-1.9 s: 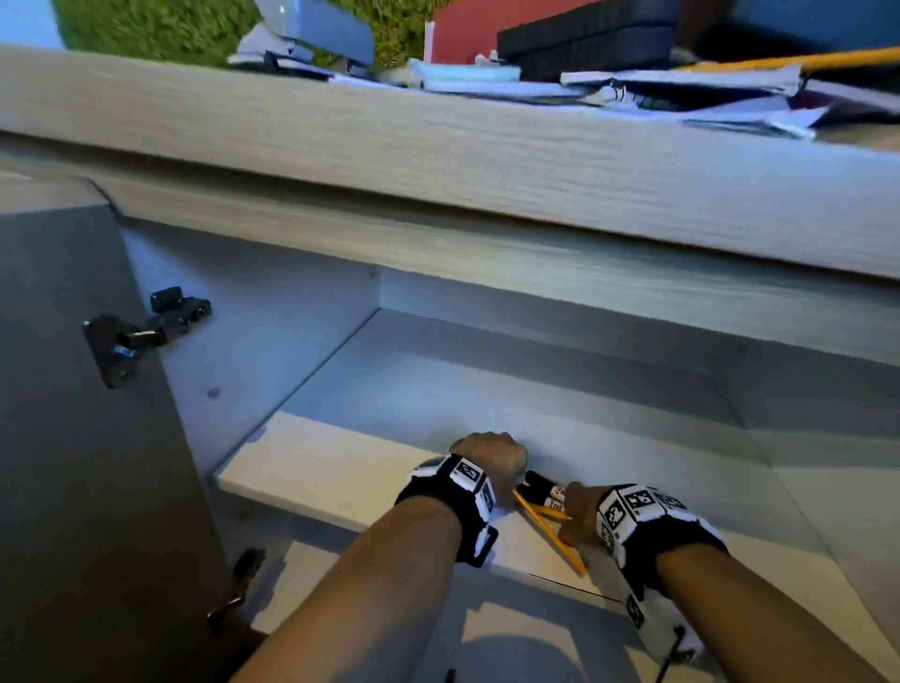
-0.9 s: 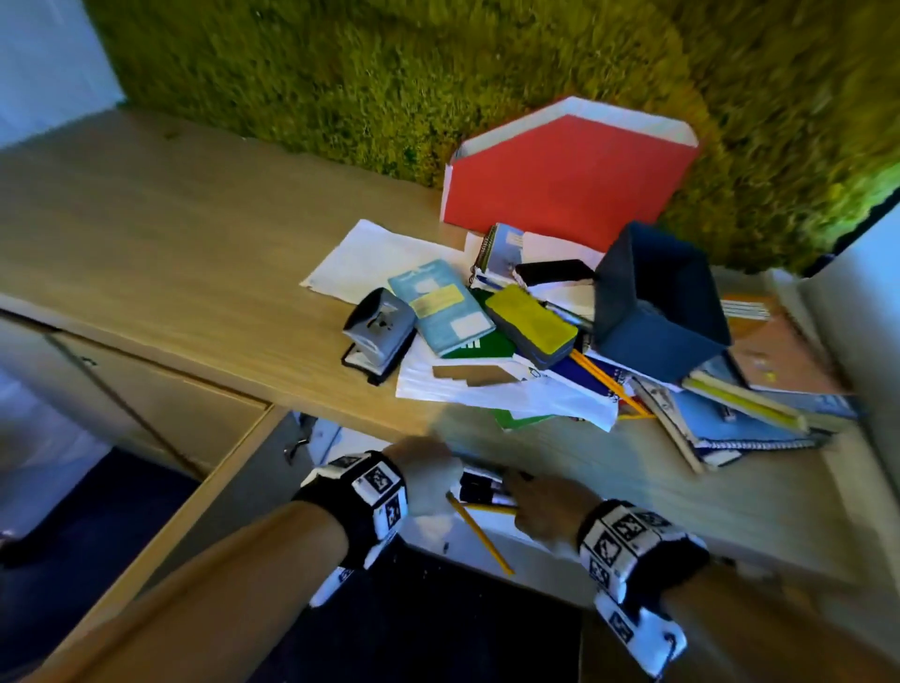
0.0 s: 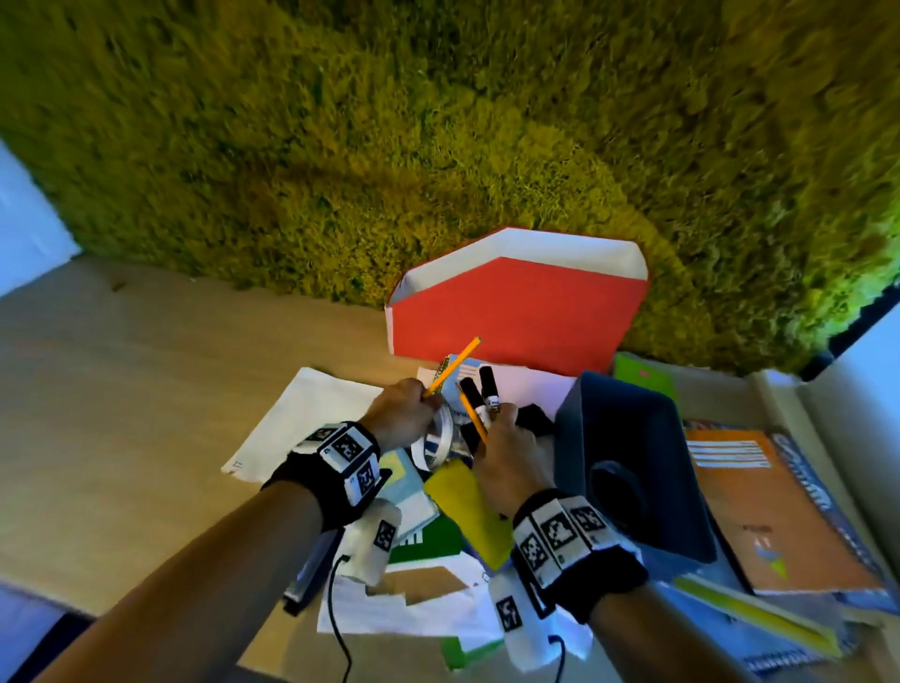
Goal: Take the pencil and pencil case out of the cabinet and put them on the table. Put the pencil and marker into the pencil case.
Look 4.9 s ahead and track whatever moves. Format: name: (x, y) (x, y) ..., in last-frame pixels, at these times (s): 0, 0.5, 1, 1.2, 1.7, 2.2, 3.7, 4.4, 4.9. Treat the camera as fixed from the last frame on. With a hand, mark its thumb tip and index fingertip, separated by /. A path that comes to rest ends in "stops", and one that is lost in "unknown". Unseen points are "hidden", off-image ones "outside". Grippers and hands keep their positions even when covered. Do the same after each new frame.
dark blue plastic box (pencil case): (633, 472) (633, 472) (633, 472) (633, 472) (654, 466) (622, 471) (485, 361) (326, 374) (316, 371)
yellow pencil: (453, 366) (490, 366) (472, 371) (474, 370) (468, 378) (462, 387) stops
yellow pencil: (474, 417) (516, 411) (500, 471) (493, 499) (490, 470) stops
pair of black-capped markers: (482, 391) (517, 395) (519, 396) (516, 395) (523, 393) (529, 391) hidden (519, 406) (517, 408)
white tape roll: (435, 437) (487, 395) stops
pale tape roll: (616, 493) (616, 493) (616, 493) (616, 493) hidden hidden (654, 402) (617, 457) (617, 457)
left hand: (440, 395)/(432, 424) (480, 400)/(459, 398) (459, 399)/(446, 402) (465, 393)/(452, 395) (522, 376)/(517, 383) (605, 423)/(556, 439) (458, 348)/(445, 378) (289, 371)/(287, 383) (418, 370)/(417, 372)
right hand: (483, 445)/(494, 418) (506, 434)/(526, 399) (522, 431)/(526, 406) (518, 420)/(528, 406) (560, 408)/(575, 393) (677, 495)/(696, 474) (652, 413)/(641, 410) (522, 437)/(555, 433) (520, 444)/(557, 432)

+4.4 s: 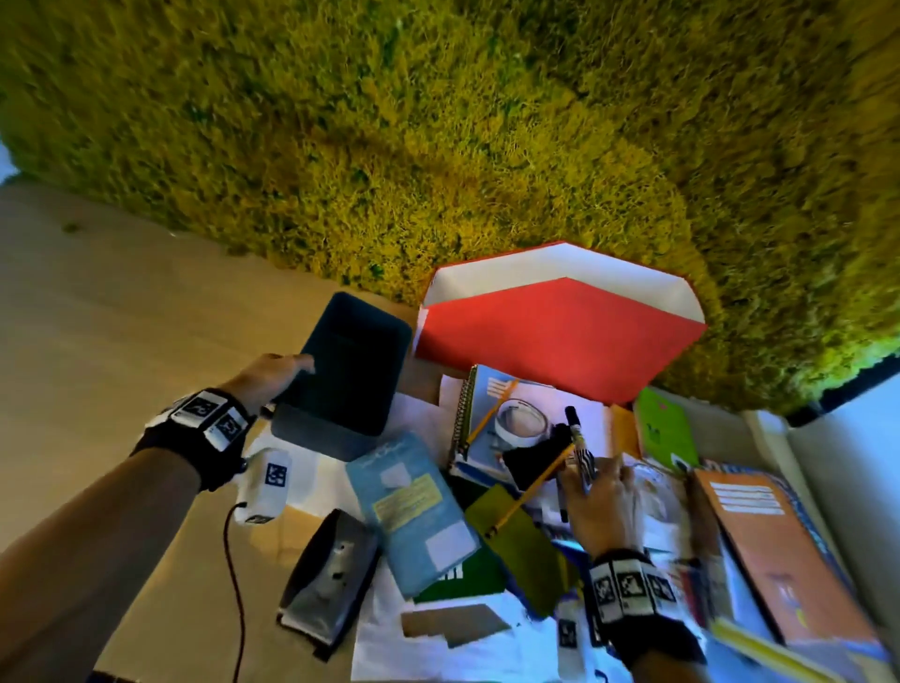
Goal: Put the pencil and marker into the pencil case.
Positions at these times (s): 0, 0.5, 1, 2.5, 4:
pair of black-capped markers: (578, 444) (575, 446) (603, 433) (400, 304) hidden
left hand: (315, 371)/(308, 383) (475, 393)/(472, 395) (565, 439)/(544, 442) (426, 320)/(391, 300) (319, 356)/(316, 338)
right hand: (568, 472)/(599, 469) (565, 479)/(601, 469) (607, 461)/(616, 464) (446, 362)/(443, 363) (356, 387)/(344, 376)

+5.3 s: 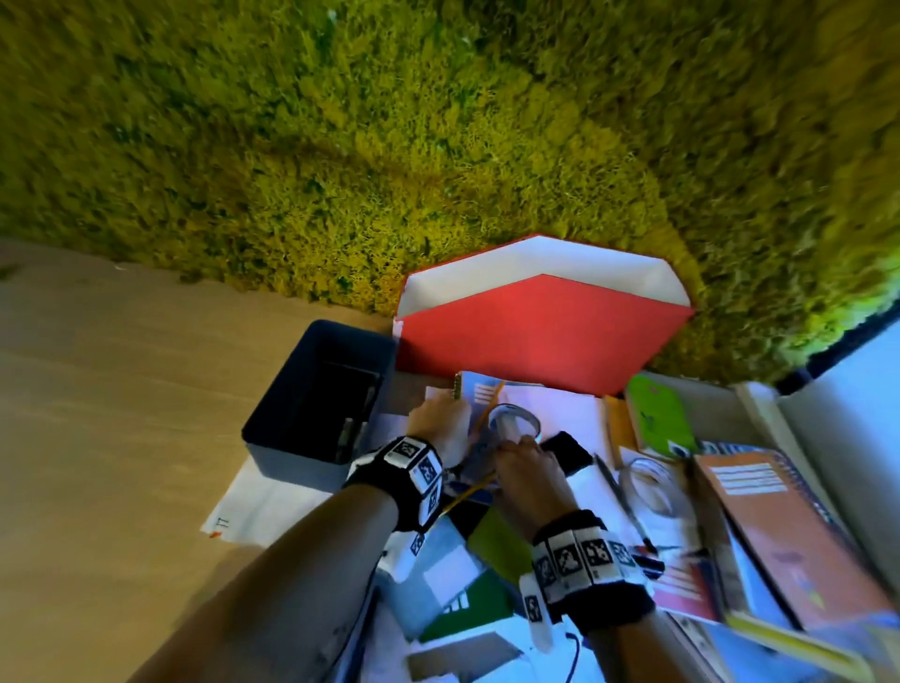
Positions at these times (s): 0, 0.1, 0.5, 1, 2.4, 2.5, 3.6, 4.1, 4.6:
yellow pencil: (488, 407) (488, 407) (538, 371) (602, 408) (587, 431) (583, 432) (577, 416) (487, 391) (449, 355)
yellow pencil: (467, 494) (486, 507) (603, 451) hidden hidden hidden hidden hidden hidden
pair of yellow pencils: hidden hidden hidden (662, 643) (611, 606) (605, 608) (615, 412) (504, 386) (466, 353)
silver marker with black cap: hidden hidden hidden (632, 563) (558, 453) (554, 453) (586, 444) (487, 422) hidden
thin black pen: (623, 500) (623, 500) (623, 500) (623, 500) (623, 500) (623, 500) (623, 500) (560, 437) (477, 356)
left hand: (471, 431)/(458, 421) (470, 435)/(461, 418) (500, 408)/(493, 403) (589, 451)/(559, 467) (578, 463)/(580, 515) (575, 464)/(575, 517) (572, 470)/(556, 490) (499, 433)/(492, 459) (479, 395)/(482, 417)
right hand: (498, 477)/(493, 459) (503, 473)/(498, 463) (591, 445)/(583, 431) (627, 496)/(644, 474) (614, 647)/(611, 601) (620, 668)/(615, 612) (691, 429)/(705, 399) (599, 457)/(619, 469) (460, 369)/(462, 380)

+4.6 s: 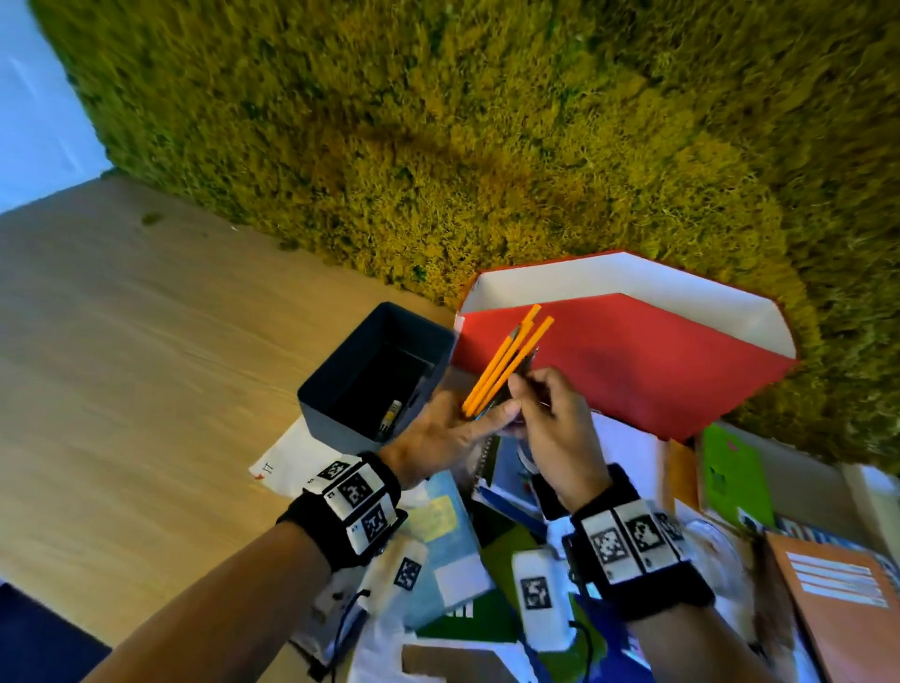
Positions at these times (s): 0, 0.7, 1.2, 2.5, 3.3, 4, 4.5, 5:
yellow pencil: (499, 359) (413, 318) (399, 371) (407, 382) stops
pair of yellow pencils: (516, 360) (420, 327) hidden (412, 393) stops
silver marker with black cap: hidden hidden hidden hidden (403, 364) (431, 359) (427, 357) hidden
left hand: (522, 406)/(521, 430) (386, 376)/(378, 358) (385, 403)/(383, 397) (374, 405)/(374, 396) (400, 344)/(401, 347) (395, 406)/(400, 405) (381, 402)/(382, 400) (385, 409)/(389, 397)
right hand: (508, 376)/(510, 388) (387, 335)/(426, 315) (415, 376)/(410, 372) (430, 354)/(413, 351) (415, 330)/(443, 321) (426, 343)/(438, 310) (427, 343)/(431, 313) (417, 389)/(422, 377)

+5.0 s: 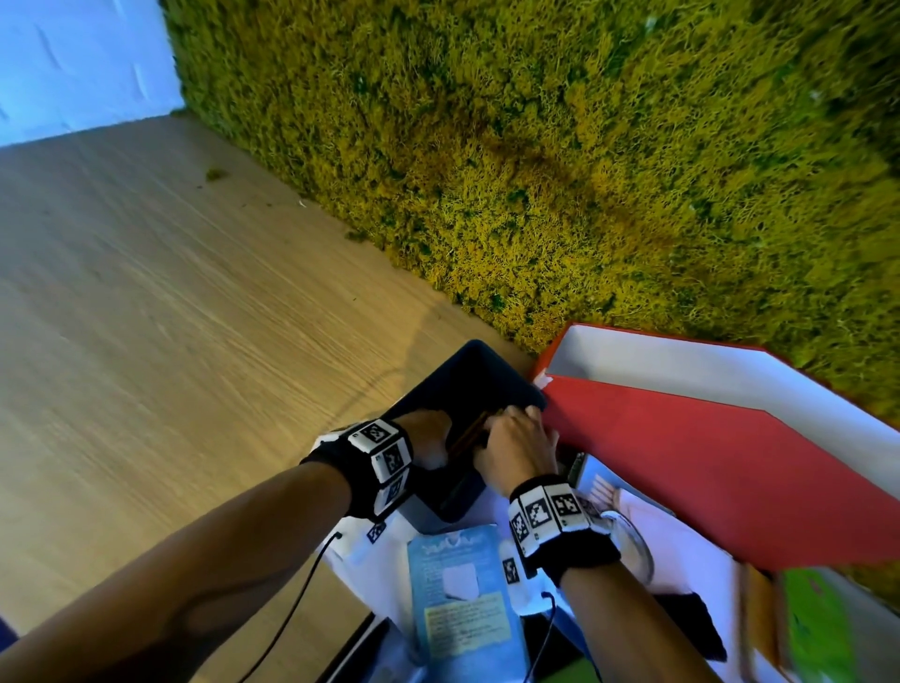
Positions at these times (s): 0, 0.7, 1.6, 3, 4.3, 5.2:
yellow-topped board eraser: outside outside outside outside (567, 602) (469, 407)
black felt eraser with colourful back: (692, 625) (692, 625) (692, 625) (692, 625) (621, 525) (511, 414)
left hand: (438, 460)/(441, 442) (445, 448)/(444, 429) (441, 447)/(442, 430) (660, 621)/(620, 581) (616, 538)/(588, 560) (452, 446)/(442, 434)
right hand: (480, 447)/(485, 430) (474, 450)/(485, 431) (483, 443)/(483, 418) (689, 599)/(712, 584) outside (518, 439)/(517, 431)

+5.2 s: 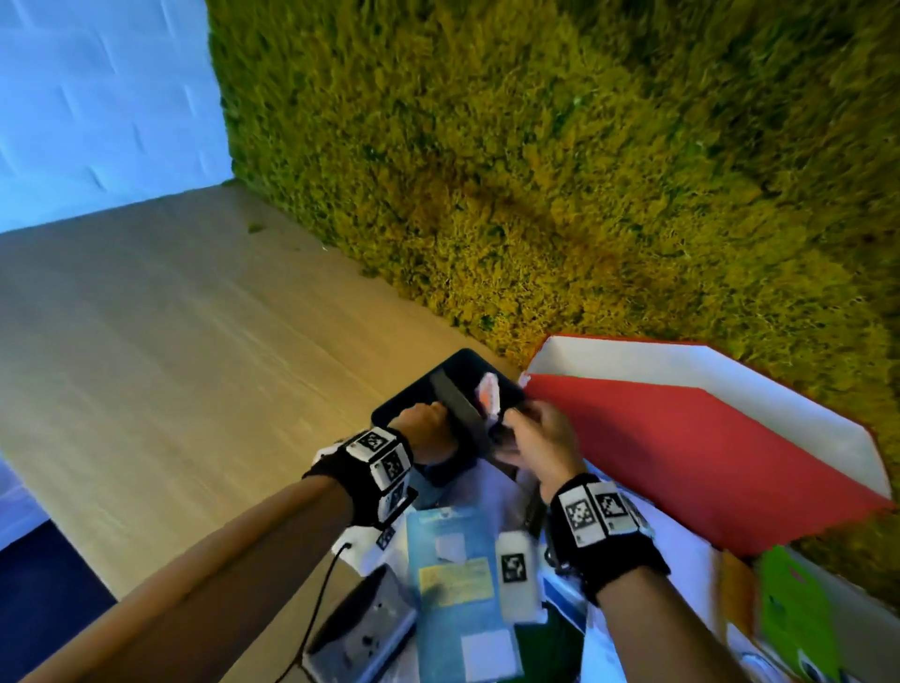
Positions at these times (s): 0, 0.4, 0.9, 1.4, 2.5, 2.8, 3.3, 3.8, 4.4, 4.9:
yellow-topped board eraser: (464, 411) (464, 405) (471, 363) (467, 366) (437, 403) (435, 403) (434, 406) (434, 414) (430, 407) (426, 412)
black felt eraser with colourful back: (489, 399) (472, 365) (463, 345) (471, 337) hidden hidden hidden hidden hidden hidden
left hand: (442, 429)/(436, 423) (445, 429)/(442, 429) (423, 443)/(431, 434) (430, 451)/(443, 428) (424, 417)/(427, 387) (424, 419)/(430, 384) (423, 421)/(432, 391) (427, 421)/(421, 400) (422, 397)/(417, 411) (428, 439)/(429, 403)
right hand: (496, 418)/(496, 414) (459, 424)/(470, 413) (473, 363)/(485, 355) (475, 374)/(474, 340) (438, 419)/(454, 374) (444, 423)/(457, 367) (449, 414)/(444, 387) (439, 441)/(459, 412) (426, 418)/(448, 408) (427, 423)/(435, 428)

